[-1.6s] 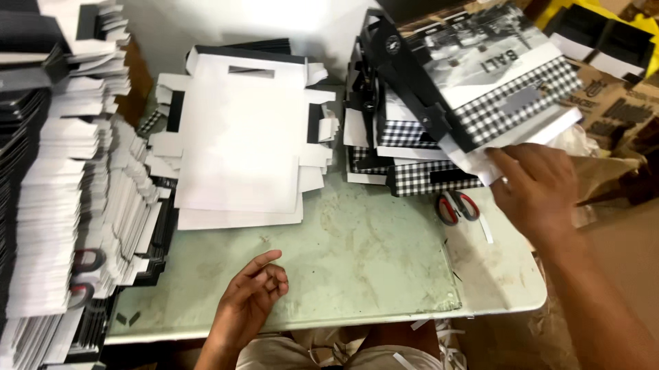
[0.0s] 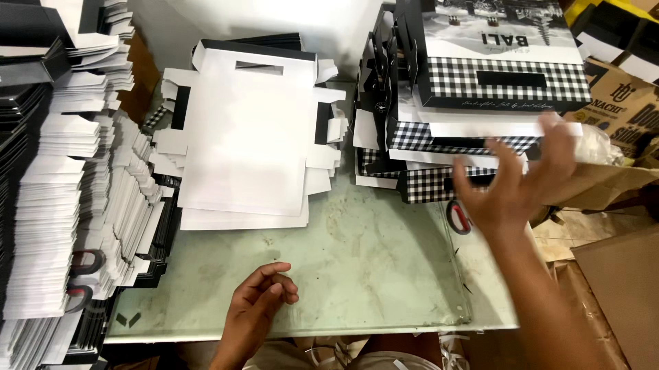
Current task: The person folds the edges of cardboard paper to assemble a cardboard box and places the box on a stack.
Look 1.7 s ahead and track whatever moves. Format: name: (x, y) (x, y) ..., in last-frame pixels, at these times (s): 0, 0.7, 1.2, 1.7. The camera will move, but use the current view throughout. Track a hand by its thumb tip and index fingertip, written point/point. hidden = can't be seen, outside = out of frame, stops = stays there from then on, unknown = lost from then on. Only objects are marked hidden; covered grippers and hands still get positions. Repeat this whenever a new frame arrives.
black-and-white checkered BALI cardboard box: (494, 57) outside outside outside
right hand: (466, 143)/(490, 136) outside unknown

